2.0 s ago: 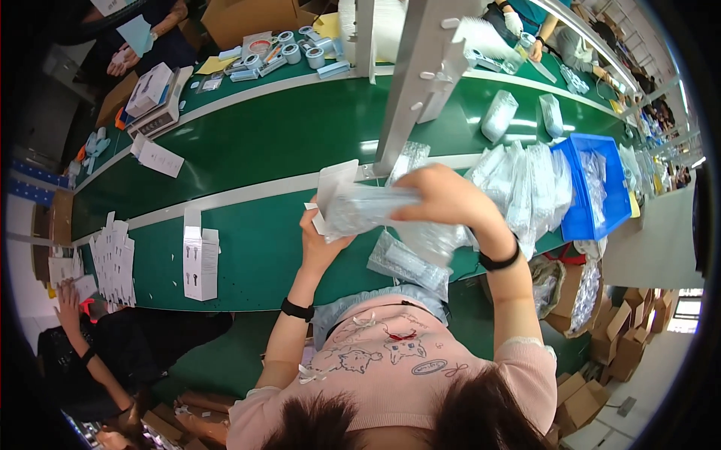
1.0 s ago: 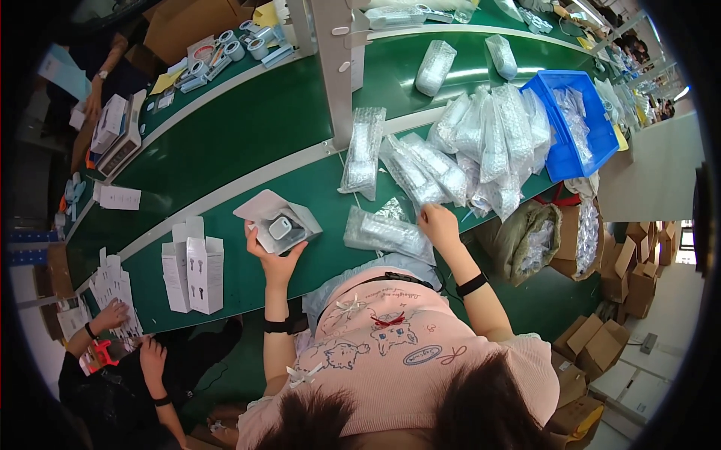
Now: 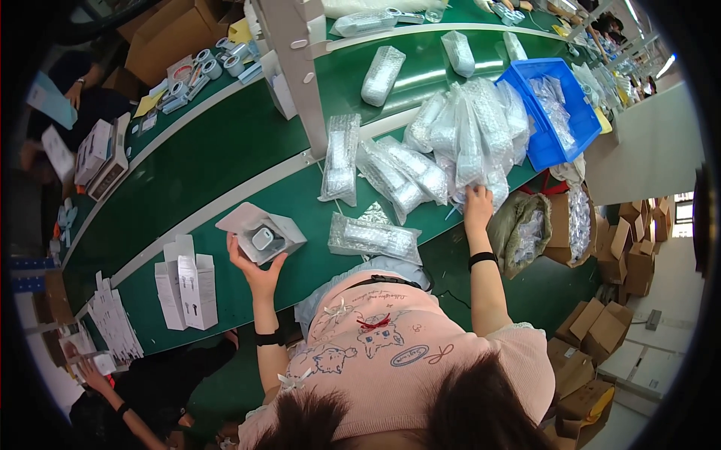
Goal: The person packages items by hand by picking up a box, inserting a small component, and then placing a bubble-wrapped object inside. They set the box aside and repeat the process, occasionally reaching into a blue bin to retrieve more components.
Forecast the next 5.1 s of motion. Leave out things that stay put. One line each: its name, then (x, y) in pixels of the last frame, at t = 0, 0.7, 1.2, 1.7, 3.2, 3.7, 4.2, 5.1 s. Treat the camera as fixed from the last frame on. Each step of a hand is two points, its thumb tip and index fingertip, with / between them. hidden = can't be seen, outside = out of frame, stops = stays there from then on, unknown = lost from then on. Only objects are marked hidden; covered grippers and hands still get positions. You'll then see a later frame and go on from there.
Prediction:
white product box: (265, 236) (222, 239) (288, 201) (290, 193) (122, 275) (187, 112) (175, 90) (126, 180)
bubble-wrapped handheld fan: (265, 240) (262, 237) (262, 234) (260, 234) (262, 240) (211, 129) hidden hidden
bubble-wrapped handheld fan: (457, 53) (457, 53) (457, 53) (457, 53) (457, 53) (457, 53) (419, 100) (360, 178)
small component packet: hidden hidden hidden (468, 205) (266, 247) (213, 132) hidden hidden
left hand: (284, 252)/(238, 236) (265, 240)/(257, 237) (264, 238)/(256, 234) (260, 239)/(252, 235) (255, 235)/(249, 234) (192, 125)/(188, 128) (217, 117)/(200, 101) (218, 263)/(191, 242)
right hand: (471, 198)/(470, 193) (479, 192)/(496, 181) (476, 175)/(495, 180) (460, 205)/(473, 197) (287, 256)/(275, 249) (376, 131)/(370, 121) (366, 85)/(376, 72) (418, 172)/(388, 164)

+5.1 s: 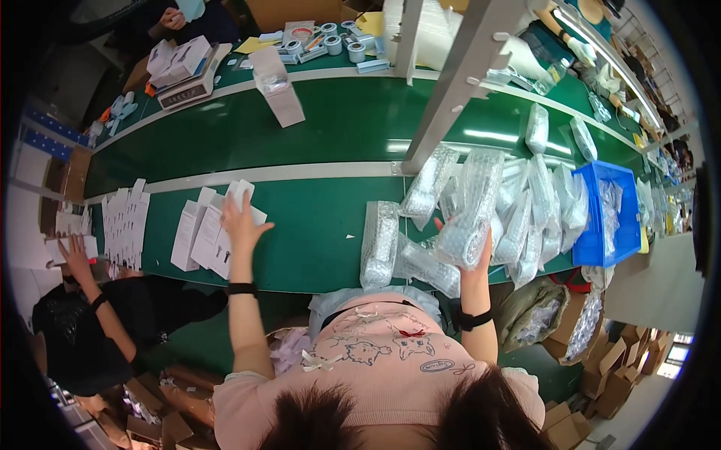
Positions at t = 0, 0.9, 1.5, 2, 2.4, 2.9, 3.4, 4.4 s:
white product box: (237, 228) (359, 221) (331, 214) (338, 211) (337, 210) (340, 209) (343, 209) (338, 207)
bubble-wrapped handheld fan: (471, 214) (401, 186) (341, 220) (347, 217) (346, 216) (348, 215) (350, 215) (339, 216)
small component packet: hidden hidden hidden hidden hidden (507, 273) (537, 256) (340, 210)
left hand: (266, 225)/(249, 194) (370, 249)/(350, 209) (345, 240)/(305, 213) (344, 239)/(308, 206) (343, 237)/(306, 203) unknown
right hand: (489, 224)/(467, 207) (385, 198)/(431, 169) (500, 260)/(506, 257) (498, 264)/(502, 271) (505, 273)/(515, 277) (507, 270)/(509, 272) (530, 258)/(538, 252) (338, 244)/(343, 233)

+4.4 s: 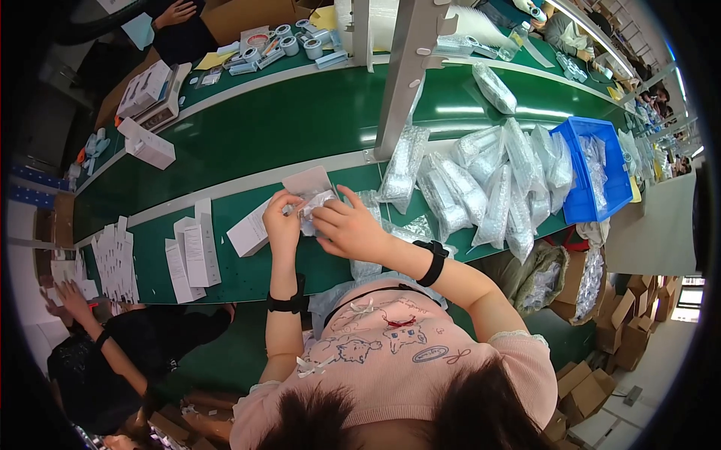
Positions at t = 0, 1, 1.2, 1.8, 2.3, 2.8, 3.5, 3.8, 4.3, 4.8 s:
white product box: (312, 202) (288, 72) (294, 98) stops
bubble-wrapped handheld fan: (314, 211) (260, 100) hidden hidden hidden hidden hidden hidden hidden hidden
bubble-wrapped handheld fan: (504, 100) (504, 100) (420, 67) (390, 148) (435, 164) (401, 177) stops
bubble-wrapped handheld fan: (495, 88) (495, 88) (480, 79) (453, 131) (434, 171) stops
bubble-wrapped handheld fan: hidden hidden hidden hidden (521, 216) (507, 225) (510, 220) (525, 229) (597, 221) (611, 212)
bubble-wrapped handheld fan: hidden (496, 212) (496, 212) (496, 212) (496, 212) (497, 205) (487, 207) (501, 220) (532, 205) (531, 187)
small component packet: (318, 206) (264, 102) hidden hidden hidden hidden hidden hidden hidden hidden
left hand: (305, 206)/(298, 203) (316, 104)/(307, 85) (357, 116)/(353, 94) (329, 181)/(321, 178) (438, 214)/(436, 187) (499, 218)/(490, 189) (491, 226)/(492, 196) (510, 223)/(492, 201) (535, 200)/(532, 200) (534, 189)/(530, 189)
right hand: (321, 241)/(324, 229) (496, 149)/(502, 129) (480, 116)/(485, 94) (449, 150)/(450, 148) (508, 234)/(525, 221) (512, 247)/(509, 236) (517, 234)/(501, 226) (538, 242)/(512, 232) (605, 235)/(587, 208) (620, 220)/(605, 201)

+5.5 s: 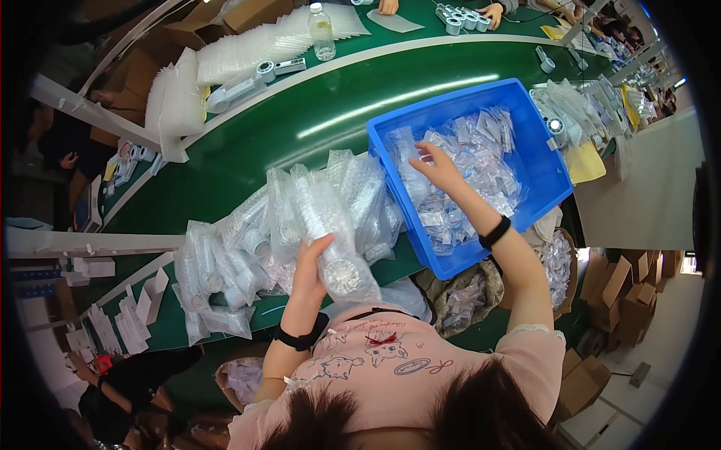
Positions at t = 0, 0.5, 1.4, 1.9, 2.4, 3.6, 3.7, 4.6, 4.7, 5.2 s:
bubble-wrapped handheld fan: (332, 238) (452, 170) (439, 199) (439, 199) (439, 199) hidden hidden hidden hidden hidden
pair of bubble-wrapped fans: hidden hidden (250, 264) (246, 267) (244, 284) (371, 201) stops
bunch of bubble-wrapped fans: (216, 264) (216, 264) (216, 264) (216, 264) (216, 264) (217, 261) (220, 258) (208, 264) (219, 255) (461, 166)
left hand: (329, 237)/(331, 223) (358, 232)/(340, 201) (267, 263)/(230, 256) (251, 277)/(231, 277) (237, 299)/(236, 281) (204, 274)/(184, 265) (208, 270)/(190, 258) (194, 264)/(193, 252) (199, 257)/(201, 244) (456, 164)/(423, 149)
right hand: (405, 172)/(412, 152) (458, 193)/(460, 156) (262, 273)/(264, 256) (252, 268)/(263, 243) (247, 291)/(254, 269) (243, 279)/(242, 257) (229, 273)/(237, 255) (203, 270)/(219, 244) (218, 267)/(238, 235) (481, 149)/(475, 131)

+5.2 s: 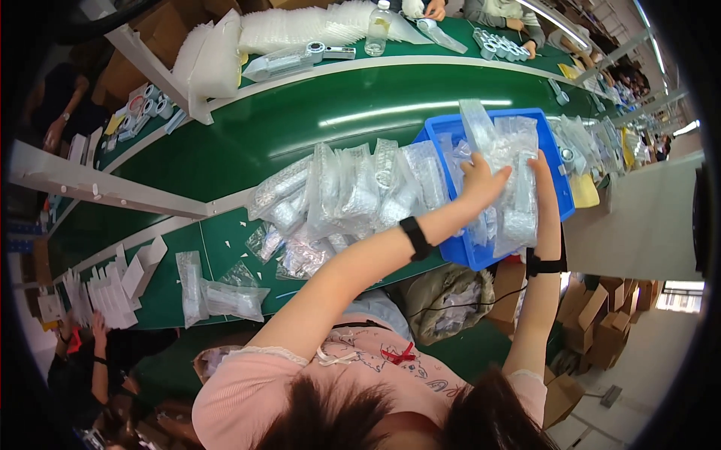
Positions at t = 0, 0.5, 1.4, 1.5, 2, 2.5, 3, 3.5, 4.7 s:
bubble-wrapped handheld fan: (191, 287) (191, 287) (202, 271) (200, 272) (260, 235) (398, 177) (364, 172) stops
bubble-wrapped handheld fan: (234, 300) (234, 300) (228, 289) (244, 286) (426, 190) (436, 177) (428, 179) (439, 185) (439, 185)
bunch of bubble-wrapped fans: (502, 174) (490, 182) (487, 190) stops
handful of small component packets: hidden hidden hidden hidden hidden hidden hidden (298, 238) (235, 262)
left hand: (505, 171)/(474, 154) (404, 255)/(407, 228) (211, 286)/(195, 279) (207, 285)/(199, 279) (260, 251)/(263, 238) (412, 198)/(393, 164) (281, 221)/(271, 203) (276, 261)/(279, 249) (307, 295)/(317, 272)
right hand: (527, 163)/(521, 147) (489, 163)/(497, 158) (254, 302)/(240, 277) (261, 301)/(252, 275) (408, 228)/(428, 200) (422, 209)/(442, 184) (404, 219)/(420, 195) (301, 258)/(311, 242) (357, 288)/(368, 276)

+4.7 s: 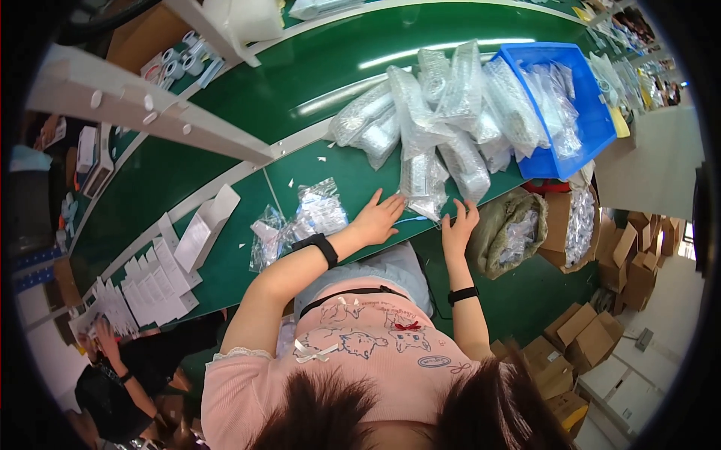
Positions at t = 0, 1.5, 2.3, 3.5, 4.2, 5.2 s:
white product box: (205, 229) (205, 229) (205, 229) (205, 229) (205, 229) (262, 212)
bunch of small component packets: hidden (591, 102) (552, 87) (599, 37) (307, 187) (315, 189)
left hand: (395, 232)/(403, 205) (342, 161)/(317, 121) (555, 76)/(534, 64) (616, 72)/(602, 36) (315, 199)/(305, 181) (274, 255)/(227, 225)
right hand: (447, 216)/(457, 200) (501, 167)/(517, 151) (568, 83)/(571, 89) (596, 65)/(578, 47) (325, 193)/(325, 173) (263, 243)/(258, 204)

